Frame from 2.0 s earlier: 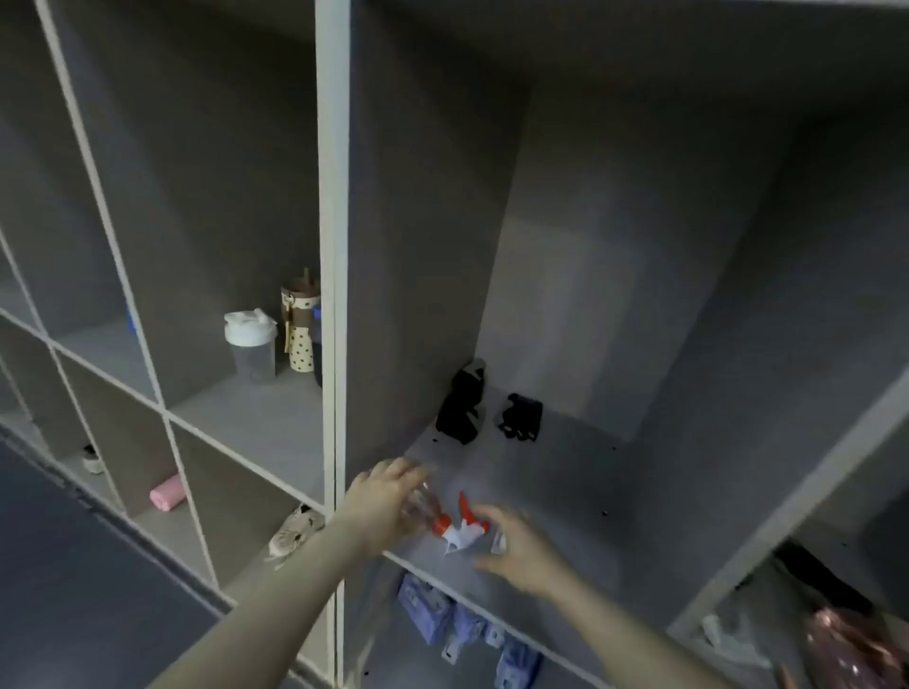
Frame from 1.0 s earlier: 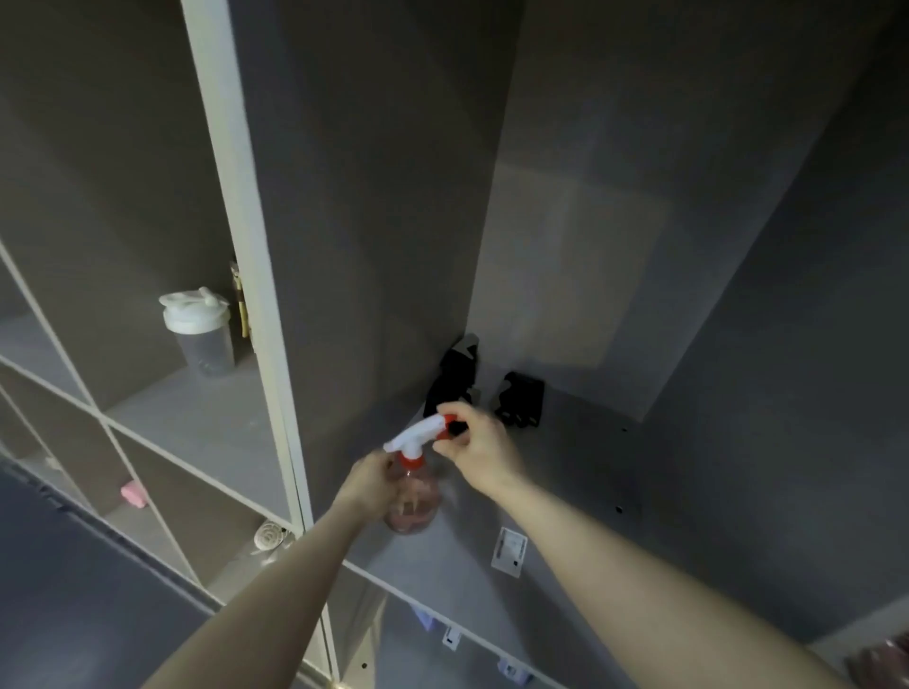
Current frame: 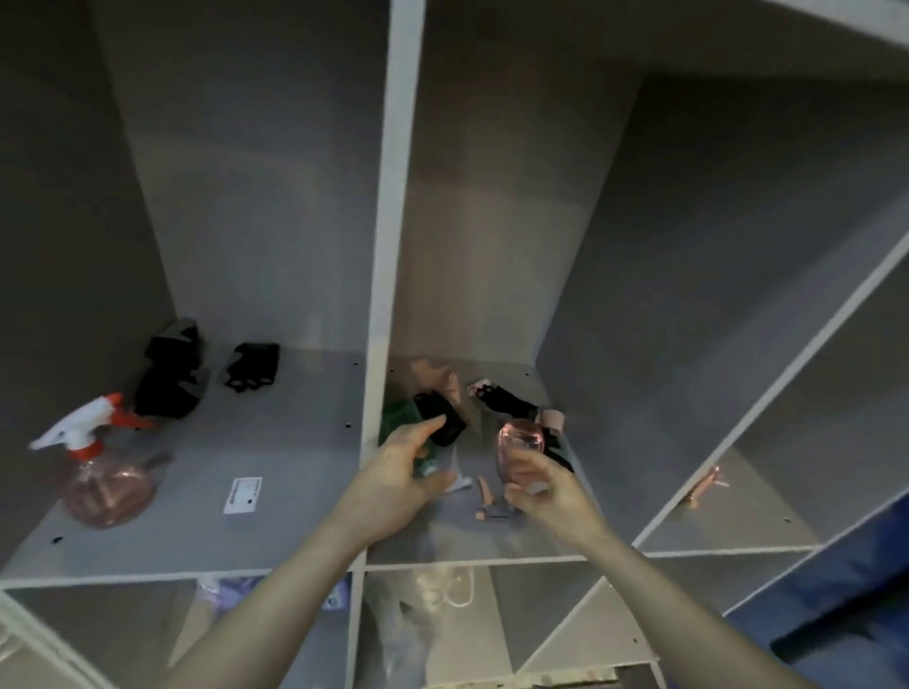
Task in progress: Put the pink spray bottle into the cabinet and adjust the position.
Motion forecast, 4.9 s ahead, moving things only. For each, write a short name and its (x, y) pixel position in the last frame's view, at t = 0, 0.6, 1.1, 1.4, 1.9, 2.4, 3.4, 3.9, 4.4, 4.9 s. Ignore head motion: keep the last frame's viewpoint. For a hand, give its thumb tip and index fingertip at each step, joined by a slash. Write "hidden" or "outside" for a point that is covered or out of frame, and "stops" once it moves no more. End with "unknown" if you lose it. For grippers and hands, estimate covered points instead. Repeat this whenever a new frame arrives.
green spray bottle: (403, 430) (403, 430) (403, 430) (403, 430) (419, 432) (430, 432) (445, 455) stops
pink spray bottle with gray trigger: (702, 486) (702, 486) (702, 486) (702, 486) (702, 486) (702, 486) (702, 486) (702, 486) (709, 460) (728, 477)
left hand: (452, 470)/(443, 410) (443, 449)/(425, 417) (447, 449)/(439, 422) (440, 483)/(440, 438) (411, 528)/(420, 495) (425, 397)/(419, 393) (715, 522)/(713, 497) (732, 502)/(701, 458) (706, 498)/(675, 462) (740, 444)/(729, 432)
right hand: (507, 498)/(505, 461) (533, 530)/(515, 509) (528, 488)/(506, 473) (543, 430)/(541, 422) (529, 430)/(528, 428) (534, 424)/(537, 422) (744, 528)/(734, 471) (745, 497)/(720, 460) (703, 482)/(700, 482) (727, 462)/(745, 458)

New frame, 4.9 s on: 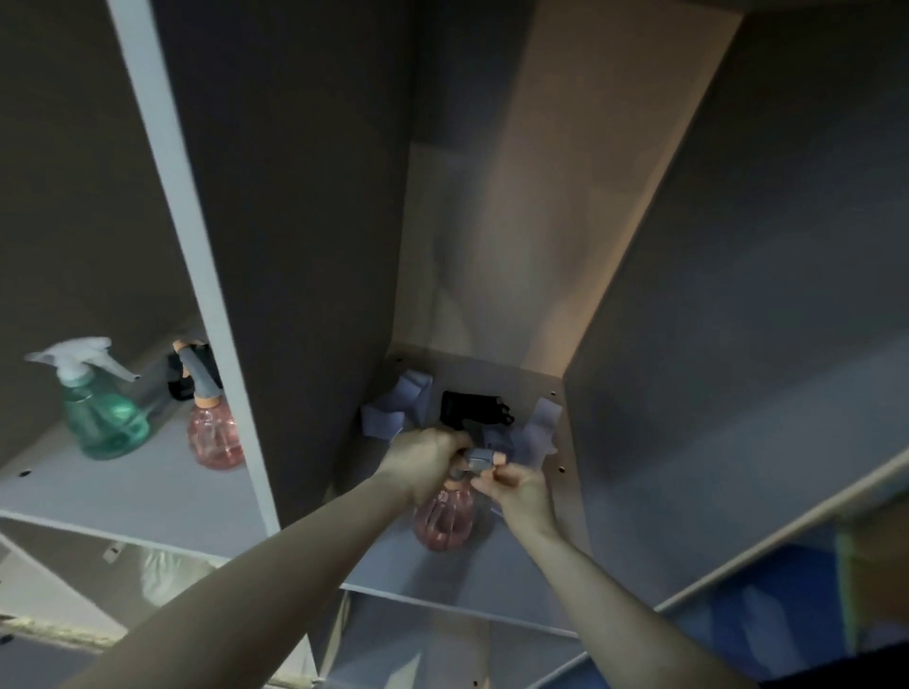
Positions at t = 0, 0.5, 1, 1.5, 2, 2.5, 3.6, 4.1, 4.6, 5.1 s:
pink spray bottle with white and red trigger: outside outside outside outside outside outside outside (56, 331) (80, 352) outside
left hand: (465, 465)/(468, 447) (367, 462)/(374, 420) outside outside outside outside outside outside outside/(23, 283) outside
right hand: (472, 490)/(475, 488) (429, 441)/(431, 394) outside outside outside outside outside outside outside/(1, 301) outside

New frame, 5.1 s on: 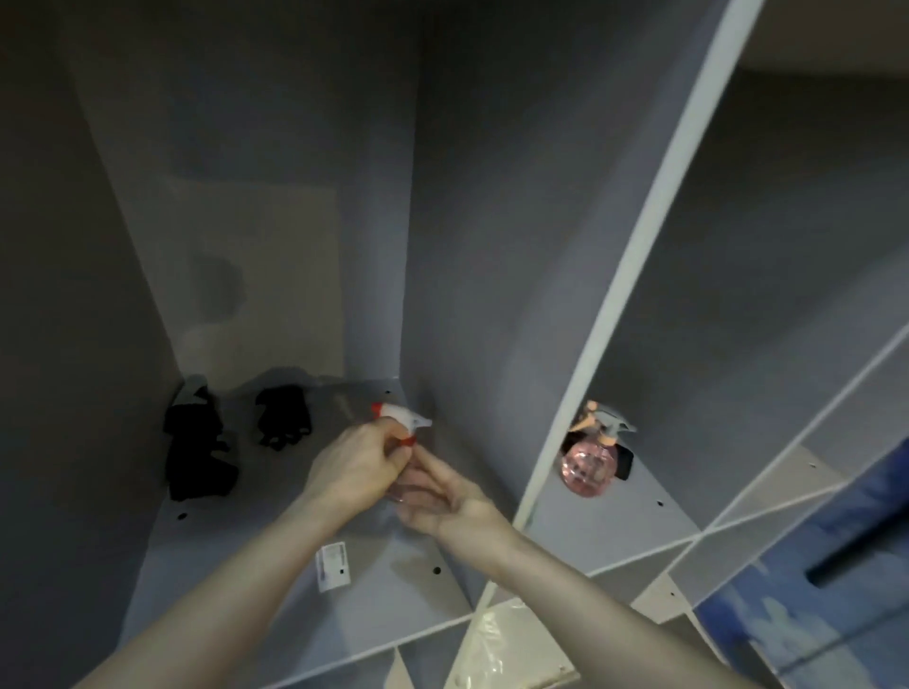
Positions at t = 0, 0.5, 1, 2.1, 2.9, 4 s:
pink spray bottle with gray trigger: (591, 456) (591, 456) (595, 456) outside (363, 499) (360, 486)
green spray bottle: (538, 464) (538, 464) (538, 490) (381, 649) (285, 510) (296, 494)
left hand: (408, 447)/(409, 432) (626, 510)/(596, 451) (559, 457)/(540, 420) (387, 550)/(368, 559) (277, 454)/(272, 465) (313, 436)/(293, 454)
right hand: (394, 520)/(408, 451) (602, 482)/(589, 433) (604, 433)/(591, 413) (512, 611)/(528, 604) (361, 434)/(358, 443) (415, 420)/(415, 405)

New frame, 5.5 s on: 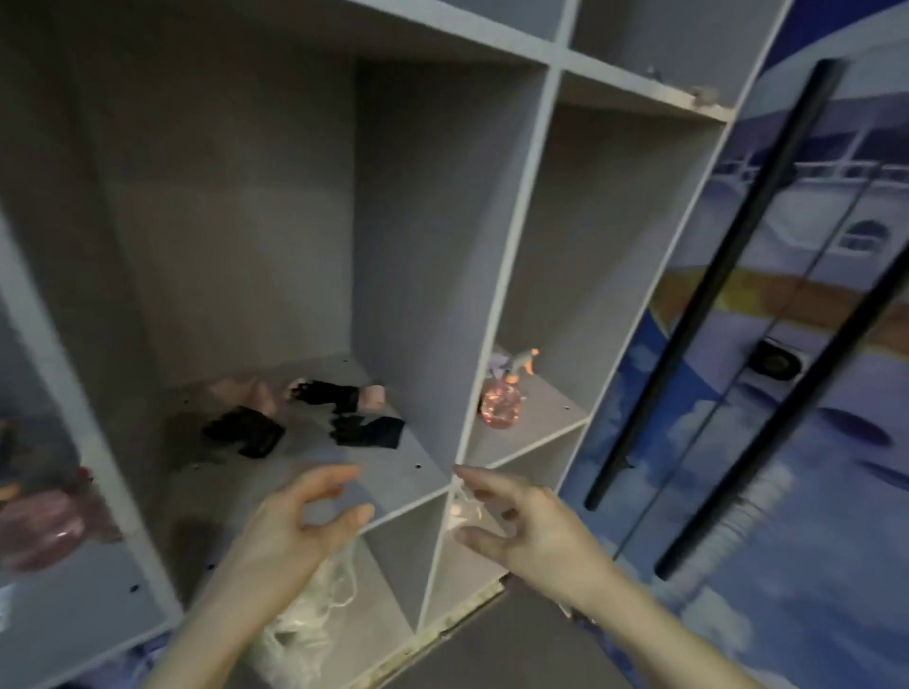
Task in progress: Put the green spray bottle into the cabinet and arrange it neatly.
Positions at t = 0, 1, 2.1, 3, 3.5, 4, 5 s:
pink spray bottle with gray trigger: (501, 395) (535, 346) (535, 435) outside outside outside outside
left hand: (371, 513)/(369, 476) (544, 357)/(525, 340) (494, 408)/(478, 416) outside outside outside outside
right hand: (450, 533)/(449, 460) (546, 362)/(536, 334) (489, 399)/(480, 396) outside outside outside outside

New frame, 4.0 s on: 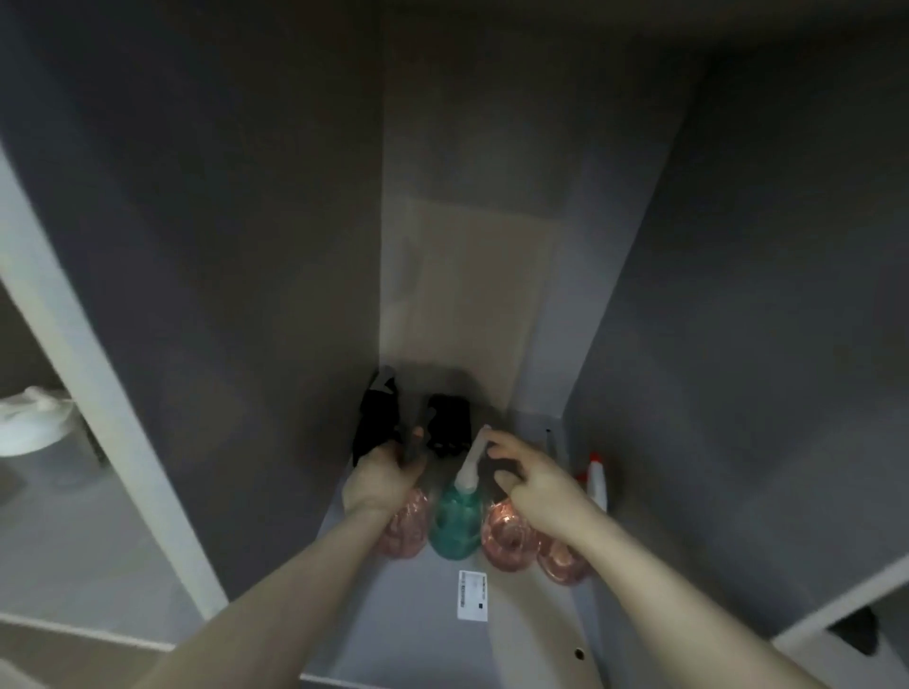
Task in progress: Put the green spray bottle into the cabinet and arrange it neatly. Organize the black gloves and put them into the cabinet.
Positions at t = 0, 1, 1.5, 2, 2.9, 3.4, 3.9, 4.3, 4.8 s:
black and gray fingerless glove: (447, 423) (445, 422) (447, 414) (449, 403) (407, 504) (369, 542) (325, 543) (265, 457) (292, 435)
black and gray fingerless glove: (374, 440) (386, 464) (364, 536) (335, 631) outside outside outside (314, 656) (343, 568)
black and gray fingerless glove: (379, 398) (385, 401) (364, 451) (337, 517) (266, 630) stops
left hand: (422, 439)/(408, 476) (405, 453)/(388, 393) unknown
right hand: (501, 472)/(479, 428) (455, 443)/(436, 440) unknown

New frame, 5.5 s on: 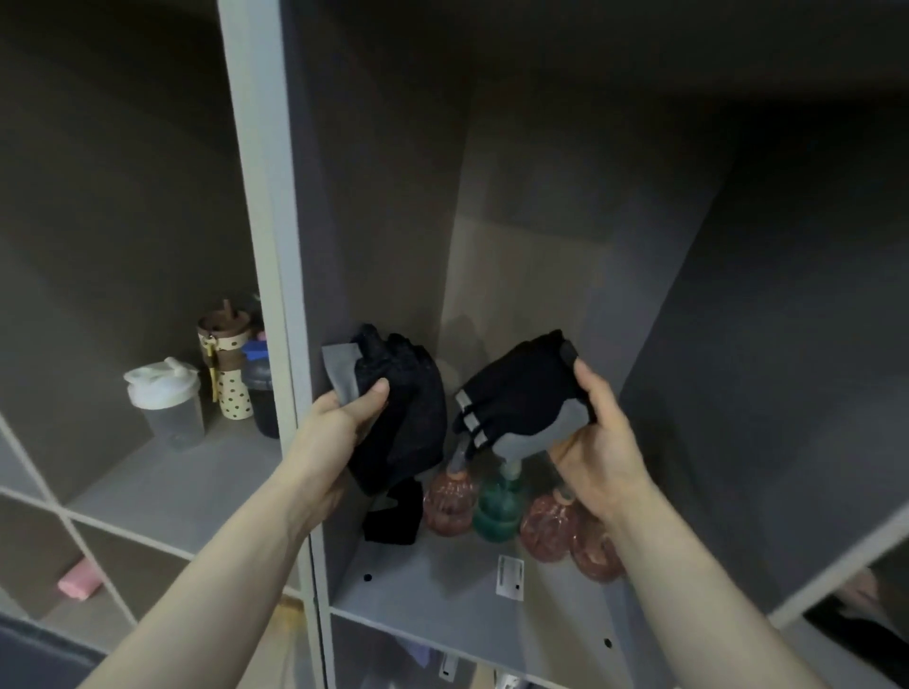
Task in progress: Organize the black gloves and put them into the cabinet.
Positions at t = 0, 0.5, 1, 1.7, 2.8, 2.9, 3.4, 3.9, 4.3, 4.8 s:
black and gray fingerless glove: (392, 408) (429, 437) (427, 425) (442, 398) (433, 436) (477, 469) (662, 630) outside (776, 676) (696, 664)
black and gray fingerless glove: (523, 399) (477, 442) (480, 429) (576, 398) (499, 493) (533, 546) outside outside outside (726, 670)
left hand: (391, 380)/(409, 378) (429, 382)/(483, 408) (462, 422)/(466, 391) (416, 358)/(468, 353) (467, 410)/(512, 420) (520, 461)/(533, 447) (653, 644)/(670, 621) outside outside/(748, 660) outside/(712, 682)
right hand: (573, 366)/(536, 353) (519, 446)/(488, 418) (573, 408)/(507, 418) (590, 395)/(575, 358) (516, 440)/(503, 413) (524, 465)/(504, 450) (780, 589)/(678, 567) outside (796, 685)/(773, 655) outside/(726, 665)

